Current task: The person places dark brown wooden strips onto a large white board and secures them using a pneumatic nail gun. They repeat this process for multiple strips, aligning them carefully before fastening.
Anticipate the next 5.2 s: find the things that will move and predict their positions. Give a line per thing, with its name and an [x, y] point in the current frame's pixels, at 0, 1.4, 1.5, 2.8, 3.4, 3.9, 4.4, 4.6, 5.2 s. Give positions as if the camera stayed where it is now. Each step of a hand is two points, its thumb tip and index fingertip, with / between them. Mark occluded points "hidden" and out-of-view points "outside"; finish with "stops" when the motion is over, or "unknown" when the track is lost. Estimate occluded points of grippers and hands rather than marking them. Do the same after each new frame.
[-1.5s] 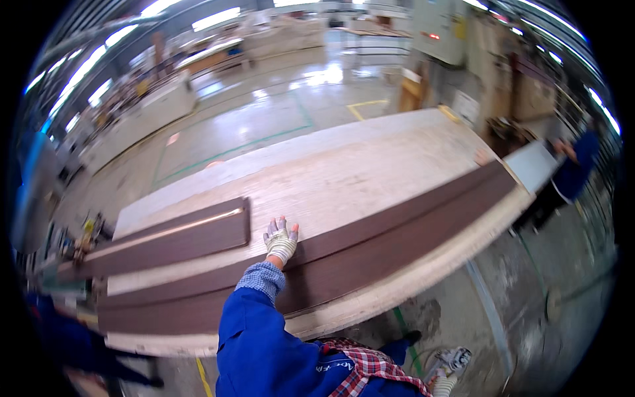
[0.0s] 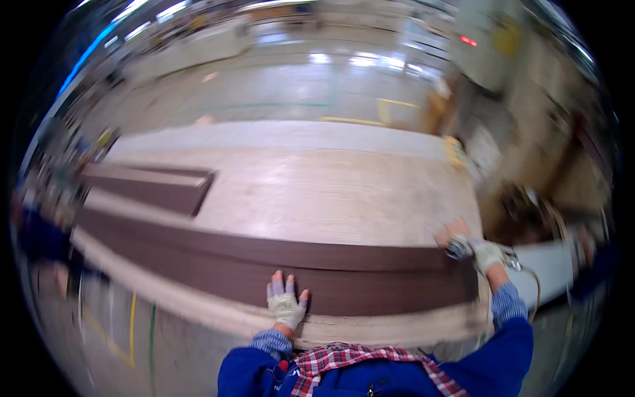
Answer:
pneumatic nail gun: [474, 251] [427, 202] stops
long brown panel with white back: [283, 268] [195, 262] [194, 261] [229, 285] [253, 289] [291, 287] [301, 273] [285, 276] [299, 279]
left hand: [303, 294]/[288, 279] [202, 279]/[193, 282] [200, 282]/[192, 285] [154, 252]/[170, 244] [168, 280]/[171, 278] [171, 269]/[181, 269] [175, 264]/[184, 263] [180, 261]/[188, 263] [236, 247]/[230, 242]
right hand: [474, 256]/[468, 242] [335, 250]/[352, 250] [338, 251]/[356, 250] [381, 319]/[402, 309] [386, 337]/[374, 316] [353, 325]/[347, 310] [353, 315]/[344, 300] [356, 312]/[349, 297] [350, 308]/[347, 292]

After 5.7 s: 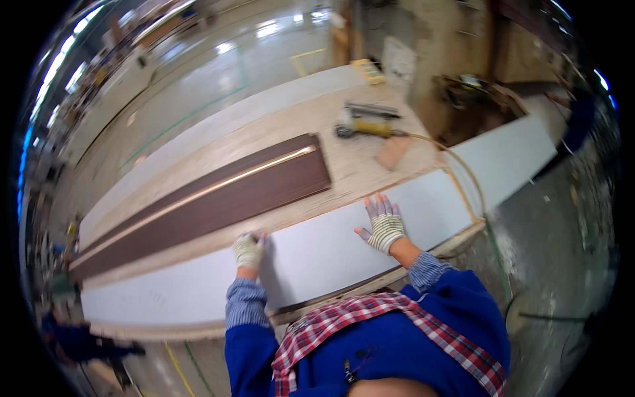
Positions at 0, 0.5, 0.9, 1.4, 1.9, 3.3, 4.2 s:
pneumatic nail gun: [364, 124] [364, 124] [364, 124] [364, 124] [360, 131] [159, 308] [100, 321]
long brown panel with white back: [296, 258] [323, 253] [62, 330] stops
small wooden guide plate: [392, 152] [392, 152] [387, 157] [323, 247] [343, 271] [151, 352] [122, 373]
left hand: [263, 236]/[255, 242] [262, 245]/[251, 255] [309, 269]/[293, 255] [334, 282]/[298, 260] [344, 296]/[324, 269] [172, 356]/[167, 350] [136, 375]/[137, 374]

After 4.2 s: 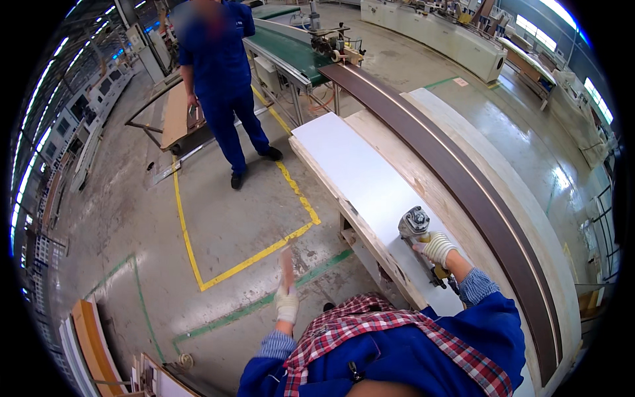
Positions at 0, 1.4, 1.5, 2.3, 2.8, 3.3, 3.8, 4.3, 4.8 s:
pneumatic nail gun: [422, 241] [392, 192] [392, 189] [392, 192] [379, 185] [383, 186] [391, 194] [390, 195] [373, 174]
small wooden guide plate: [288, 268] [318, 146] [316, 133] [316, 133] [316, 133] [316, 133] [312, 146] [310, 140] [320, 153]
left hand: [295, 286]/[290, 278] [317, 158]/[322, 158] [328, 143]/[333, 141] [352, 73]/[353, 71] [372, 123]/[388, 114] [378, 135]/[390, 123] [334, 181]/[337, 167] [362, 129]/[361, 119] [323, 158]/[319, 146]
right hand: [413, 247]/[417, 244] [380, 191]/[387, 196] [380, 191]/[385, 188] [379, 190]/[387, 193] [371, 188]/[377, 188] [372, 187]/[377, 187] [375, 187]/[382, 189] [378, 189]/[385, 185] [360, 170]/[368, 166]

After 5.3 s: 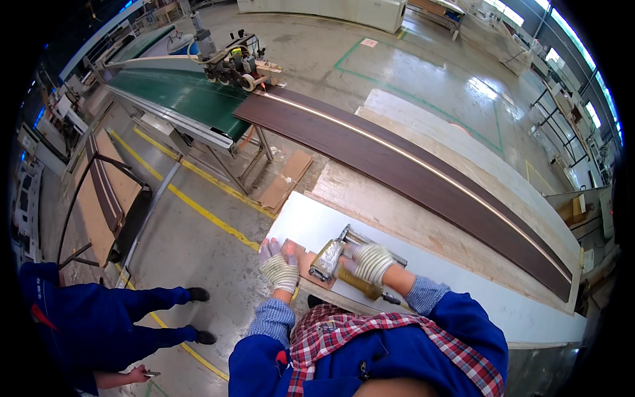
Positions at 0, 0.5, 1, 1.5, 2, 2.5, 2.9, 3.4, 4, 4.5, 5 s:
pneumatic nail gun: [345, 266] [343, 270] [343, 270] [343, 270] [346, 262] [364, 231] [338, 233] [332, 238] [342, 246] [346, 250] [350, 252]
brown panel with gold stripe: [432, 179] [406, 164] [410, 156] [445, 178] [453, 184] stops
small wooden guide plate: [306, 264] [304, 265] [304, 265] [304, 265] [304, 265] [309, 259] [312, 260] [314, 263] [327, 268] [329, 271] [333, 274]
left hand: [291, 249]/[274, 241] [292, 256]/[275, 248] [293, 257]/[276, 249] [290, 254]/[275, 247] [292, 249]/[275, 241] [317, 275]/[308, 262] [318, 276]/[310, 267] [296, 252]/[294, 239] [308, 261]/[309, 245] [311, 265]/[314, 251] [314, 267]/[317, 253]
right hand: [346, 258]/[349, 238] [303, 148]/[298, 134] [307, 146]/[304, 135] [366, 152]/[363, 132] [342, 289]/[352, 268] [358, 253]/[366, 231] [336, 250]/[340, 250] [327, 259]/[335, 258] [339, 262]/[344, 261] [343, 264]/[344, 262] [345, 265]/[347, 263]

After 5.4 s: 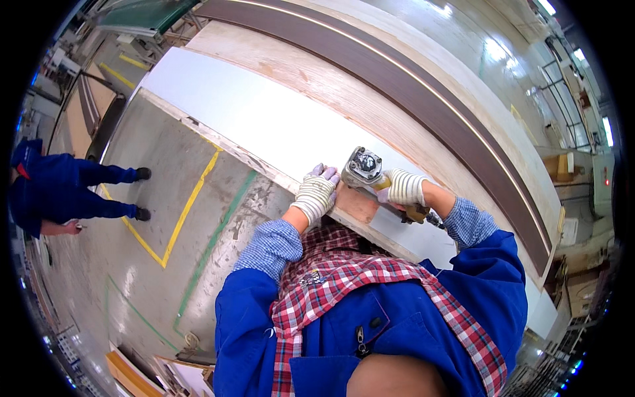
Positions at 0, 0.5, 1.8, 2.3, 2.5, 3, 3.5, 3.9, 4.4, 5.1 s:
pneumatic nail gun: [376, 182] [384, 186] [394, 197] [404, 205] [403, 207] [406, 213] [414, 221] [417, 229] [425, 185] [339, 51]
small wooden guide plate: [354, 203] [361, 206] [374, 218] [381, 224] [382, 225] [386, 229] [389, 227] [389, 233] [395, 178] [395, 178]
left hand: [332, 193]/[337, 176] [340, 197]/[344, 181] [356, 208]/[362, 194] [361, 213]/[368, 202] [362, 215]/[368, 203] [364, 218]/[373, 207] [363, 218]/[375, 214] [366, 226]/[377, 222] [369, 221]/[383, 217] [279, 127]/[279, 125]
right hand: [378, 200]/[378, 194] [385, 202]/[384, 200] [397, 213]/[398, 213] [403, 222]/[403, 220] [403, 221]/[403, 219] [405, 228]/[407, 226] [409, 237]/[413, 229] [415, 247]/[417, 244] [417, 191]/[415, 189] [360, 37]/[356, 51]

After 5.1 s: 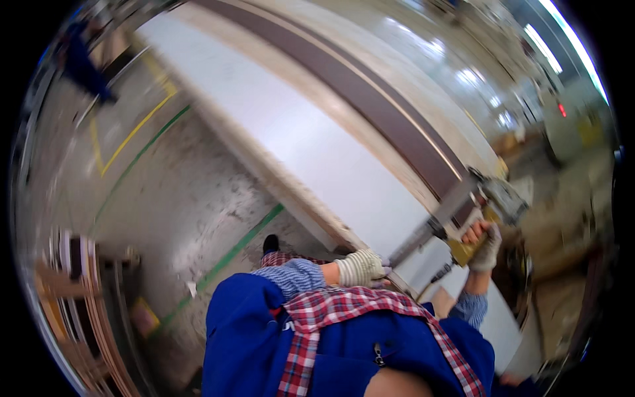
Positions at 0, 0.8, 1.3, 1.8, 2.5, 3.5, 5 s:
pneumatic nail gun: [466, 220] [384, 134] [385, 163] [367, 160] [450, 69] [500, 281] [306, 350]
strip of nails: hidden hidden hidden [205, 103] [409, 17] hidden hidden
left hand: [386, 282]/[379, 274] [243, 86]/[243, 88] [241, 63]/[238, 64] [200, 100]/[202, 102] [384, 28]/[390, 7] [471, 178]/[467, 172] [335, 289]/[342, 290]
right hand: [492, 220]/[481, 229] [382, 154]/[383, 159] [367, 163]/[369, 163] [351, 173]/[358, 172] [425, 74]/[428, 56] [501, 294]/[507, 263] [306, 354]/[304, 351]

